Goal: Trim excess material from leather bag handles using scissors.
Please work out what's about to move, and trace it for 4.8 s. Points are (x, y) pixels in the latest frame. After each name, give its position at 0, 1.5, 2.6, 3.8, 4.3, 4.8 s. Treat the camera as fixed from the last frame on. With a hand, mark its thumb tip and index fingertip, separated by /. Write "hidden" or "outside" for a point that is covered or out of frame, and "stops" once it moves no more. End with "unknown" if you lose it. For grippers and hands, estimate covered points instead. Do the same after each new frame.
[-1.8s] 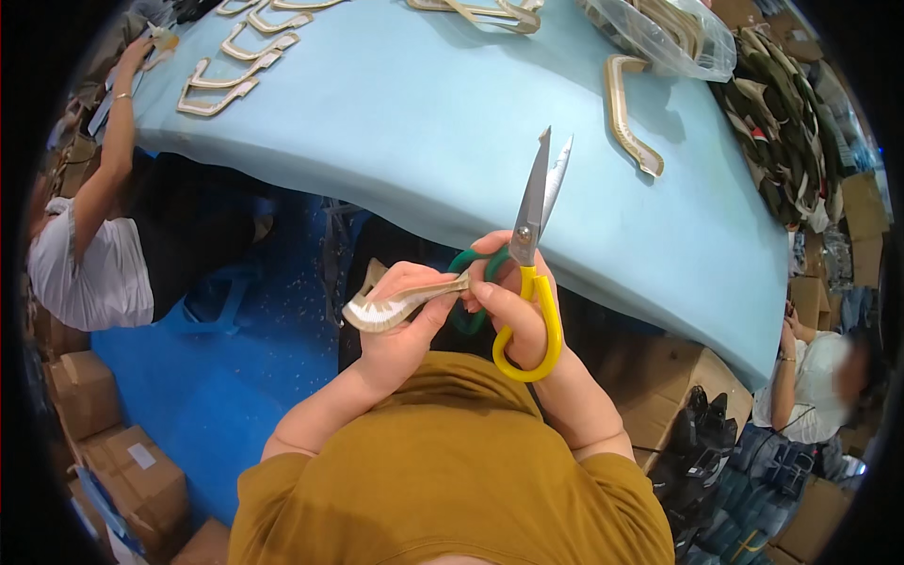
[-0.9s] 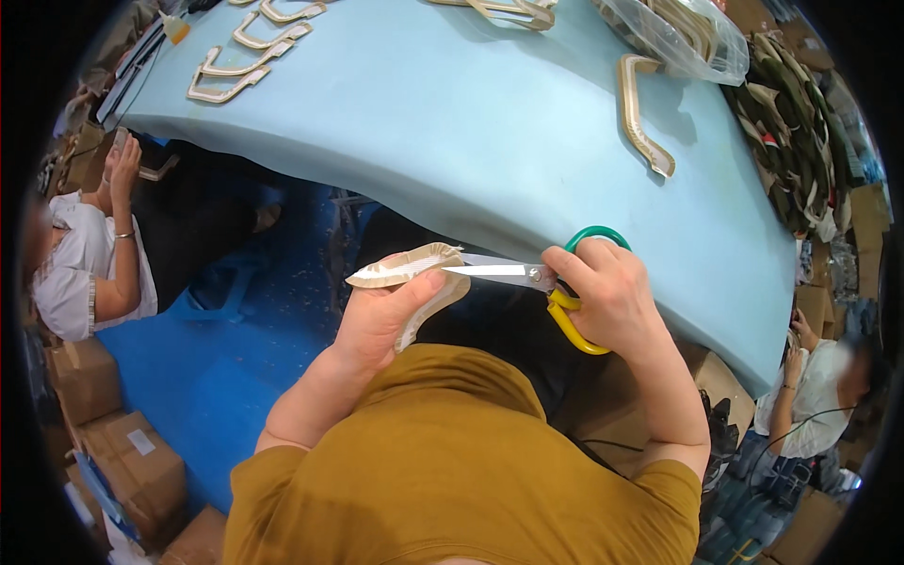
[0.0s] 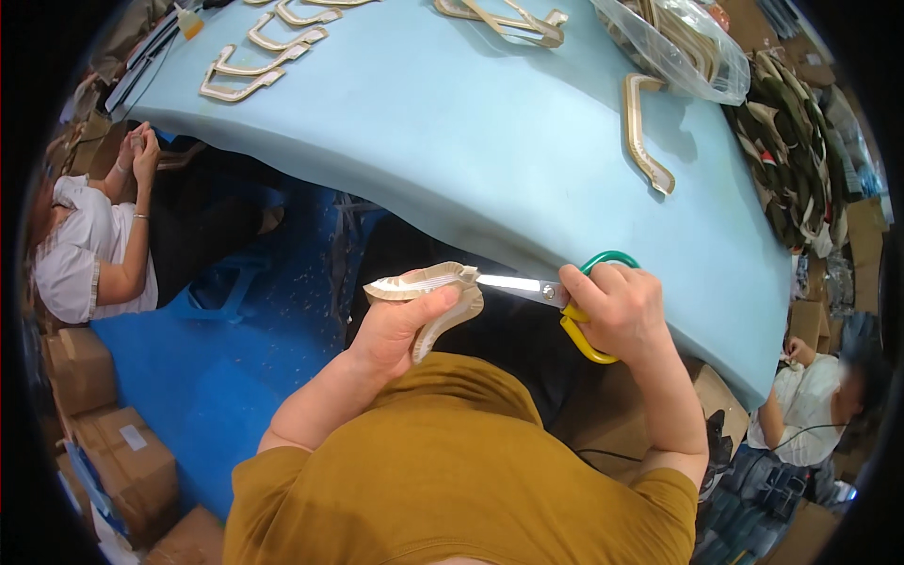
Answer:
scissors with green and yellow handles: (555, 294) (518, 283) (534, 303) (514, 296) (684, 273) (721, 304)
beige leather bag handle: (438, 287) (486, 326) (465, 299) (469, 320) (626, 272) (647, 149)
left hand: (450, 290)/(460, 270) (477, 319)/(475, 307) (464, 282)/(467, 271) (462, 285)/(465, 279) (579, 346)/(593, 314) (663, 125)/(641, 121)
right hand: (575, 289)/(574, 276) (504, 314)/(485, 256) (536, 315)/(544, 287) (480, 326)/(484, 283) (657, 271)/(663, 246) (699, 309)/(701, 291)

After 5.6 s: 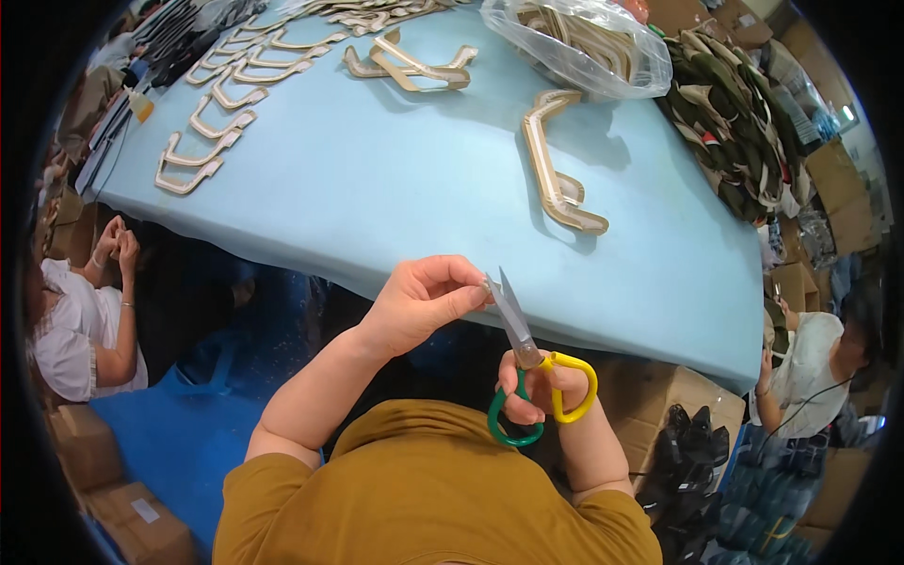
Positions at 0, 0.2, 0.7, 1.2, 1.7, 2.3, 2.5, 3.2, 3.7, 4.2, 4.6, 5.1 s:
scissors with green and yellow handles: (527, 353) (514, 358) (503, 362) (515, 380) (586, 334) (666, 281) (662, 278) (656, 281) stops
beige leather bag handle: (562, 184) (562, 184) (562, 184) (562, 184) (562, 184) (562, 184) (550, 117) (567, 119) (551, 126) stops
left hand: (476, 299)/(489, 284) (461, 295)/(477, 287) (445, 297)/(454, 291) (376, 277)/(388, 273) (268, 387)/(267, 389) (561, 177)/(579, 162) (566, 198)/(576, 177) (587, 186)/(594, 183) (587, 200)/(601, 183) (577, 202)/(593, 181) stops
right hand: (558, 371)/(505, 387) (551, 375)/(495, 394) (531, 381)/(486, 396) (551, 412)/(505, 415) (601, 371)/(566, 357) (668, 304)/(654, 285) (662, 297)/(650, 276) (652, 301)/(643, 277) (649, 303)/(639, 281) (648, 300)/(640, 280) (650, 295)/(637, 275) (648, 295)/(633, 277)

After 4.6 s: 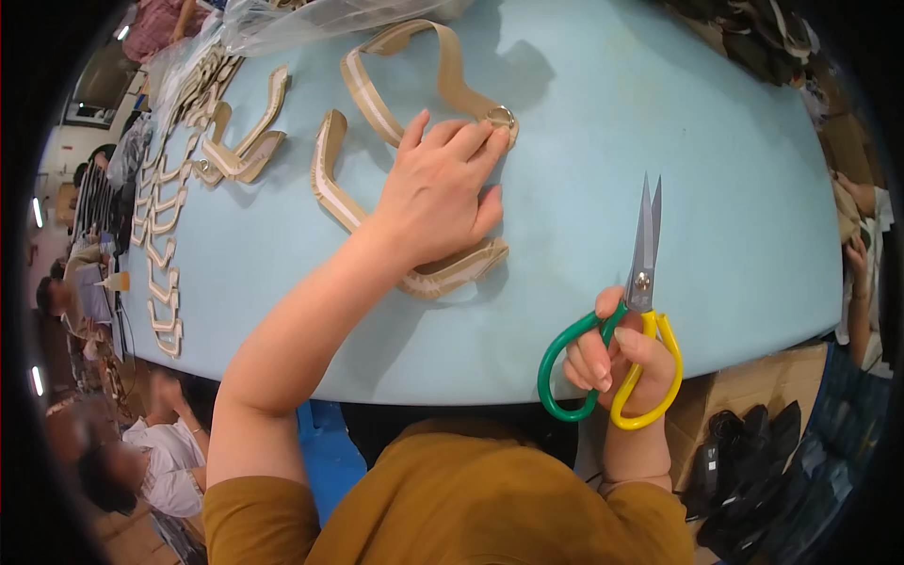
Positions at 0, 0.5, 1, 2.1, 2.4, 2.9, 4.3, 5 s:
scissors with green and yellow handles: (638, 295) (634, 297) (625, 292) (636, 279) (635, 280) (581, 343) (387, 444) (384, 453)
beige leather bag handle: (388, 106) (387, 104) (384, 110) (404, 123) stops
beige leather bag handle: (233, 158) (233, 158) (233, 158) (229, 158) (213, 174) (215, 453) (309, 466) (318, 475)
left hand: (486, 189)/(505, 134) (481, 184)/(502, 136) (489, 185)/(502, 134) (280, 144)/(262, 124) (211, 183)/(211, 177) (193, 461)/(191, 454) (301, 461)/(299, 451) (305, 466)/(303, 454)
right hand: (627, 331)/(599, 302) (619, 339)/(591, 309) (611, 327)/(587, 299) (640, 305)/(615, 281) (636, 301)/(610, 277) (551, 373)/(541, 333) (408, 441)/(373, 440) (385, 465)/(366, 443)

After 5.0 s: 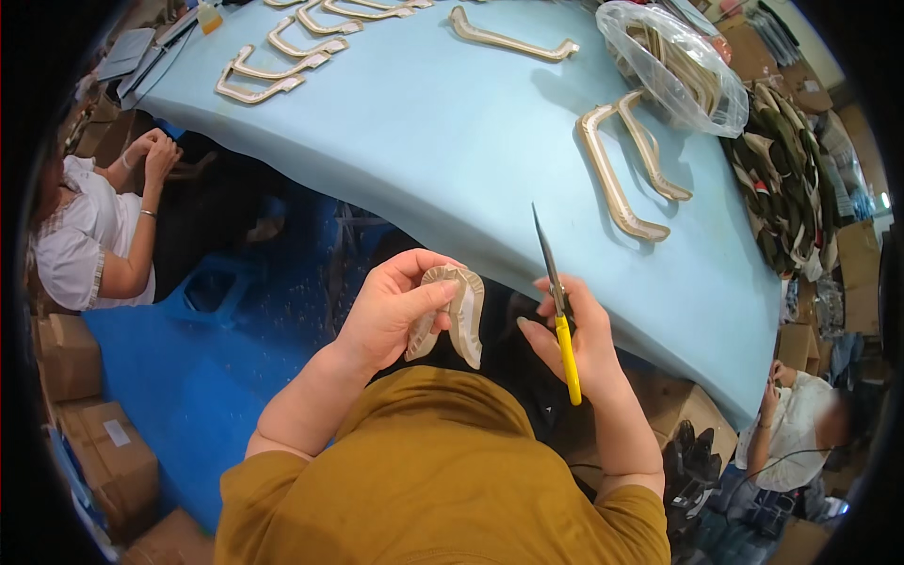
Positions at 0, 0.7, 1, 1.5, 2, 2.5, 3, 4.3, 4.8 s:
scissors with green and yellow handles: (559, 305) (532, 285) (512, 293) (524, 302) (521, 315) (532, 290) (535, 283) (543, 319) (540, 326)
beige leather bag handle: (449, 302) (467, 327) (461, 338) (462, 319) (461, 314) (443, 279) (465, 308) (438, 321) (447, 336)
left hand: (448, 283)/(453, 269) (468, 291)/(468, 294) (457, 292)/(458, 297) (416, 260)/(422, 256) (461, 326)/(462, 305) (453, 311)/(477, 285) (463, 312)/(472, 304) (436, 322)/(441, 269) (445, 338)/(456, 289)
right hand: (530, 325)/(546, 290) (486, 321)/(492, 278) (473, 327)/(472, 289) (482, 321)/(489, 286) (478, 323)/(491, 288) (487, 311)/(500, 275) (493, 311)/(501, 275) (555, 330)/(557, 305) (559, 334)/(557, 314)

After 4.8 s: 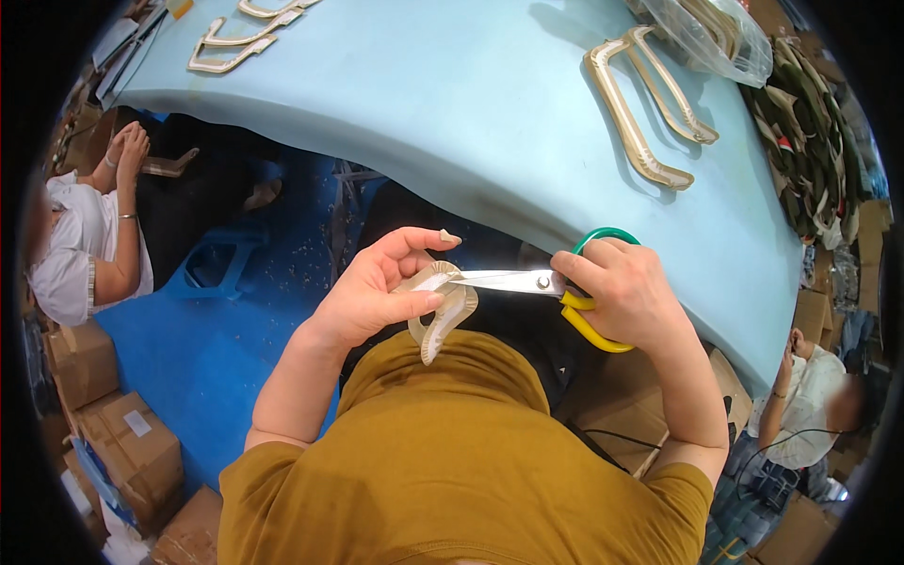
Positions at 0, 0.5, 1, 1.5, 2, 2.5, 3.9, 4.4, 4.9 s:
scissors with green and yellow handles: (551, 284) (560, 290) (515, 247) (563, 236) (560, 276) (564, 231) (570, 230) (577, 269) (573, 273)
beige leather bag handle: (442, 299) (441, 303) (446, 292) (465, 267) (344, 246) (494, 250) (432, 282) (445, 256) (446, 258)
left hand: (440, 302)/(451, 244) (443, 310)/(457, 250) (407, 259)/(413, 213) (347, 284)/(357, 309) (361, 249)/(400, 259) (490, 341)/(484, 300) (495, 275)/(500, 264) (466, 256)/(471, 235) (470, 262)/(480, 237)
right hand: (573, 293)/(570, 270) (578, 291)/(588, 286) (472, 293)/(476, 246) (499, 270)/(515, 224) (518, 318)/(515, 269) (504, 266)/(528, 195) (532, 268)/(522, 222) (565, 286)/(580, 248) (588, 286)/(590, 259)

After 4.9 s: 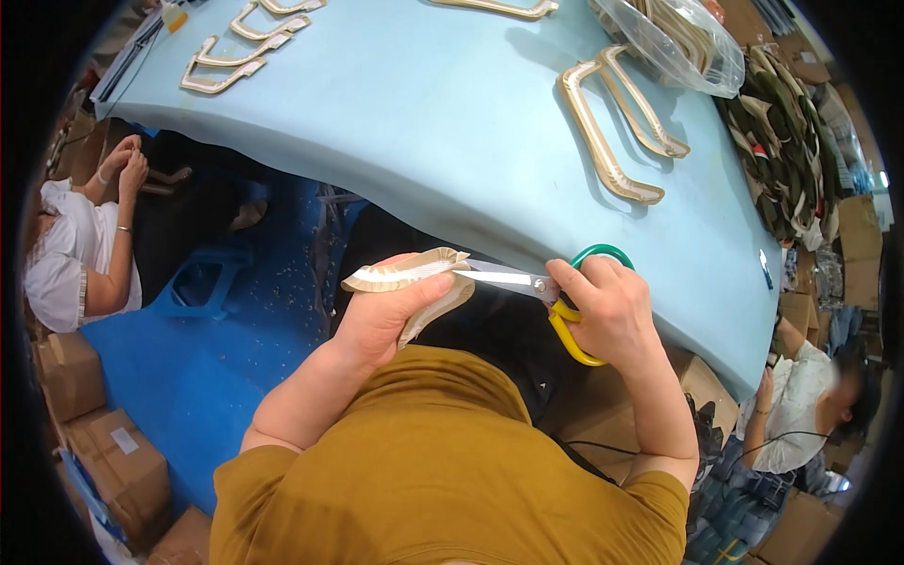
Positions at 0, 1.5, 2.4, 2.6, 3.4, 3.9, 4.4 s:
scissors with green and yellow handles: (545, 288) (531, 254) (502, 298) (518, 268) (533, 291) (533, 296) (546, 298)
beige leather bag handle: (422, 277) (448, 268) (479, 347) (480, 336) (450, 297) (451, 304) (457, 311)
left hand: (445, 280)/(455, 256) (455, 258)/(471, 245) (454, 326)/(453, 319) (457, 314)/(454, 303) (444, 273)/(446, 266) (445, 277)/(451, 269) (445, 283)/(451, 276)
right hand: (560, 300)/(560, 274) (480, 273)/(499, 230) (476, 332)/(461, 269) (480, 323)/(468, 256) (530, 309)/(538, 274) (550, 302)/(544, 281) (538, 310)/(540, 287)

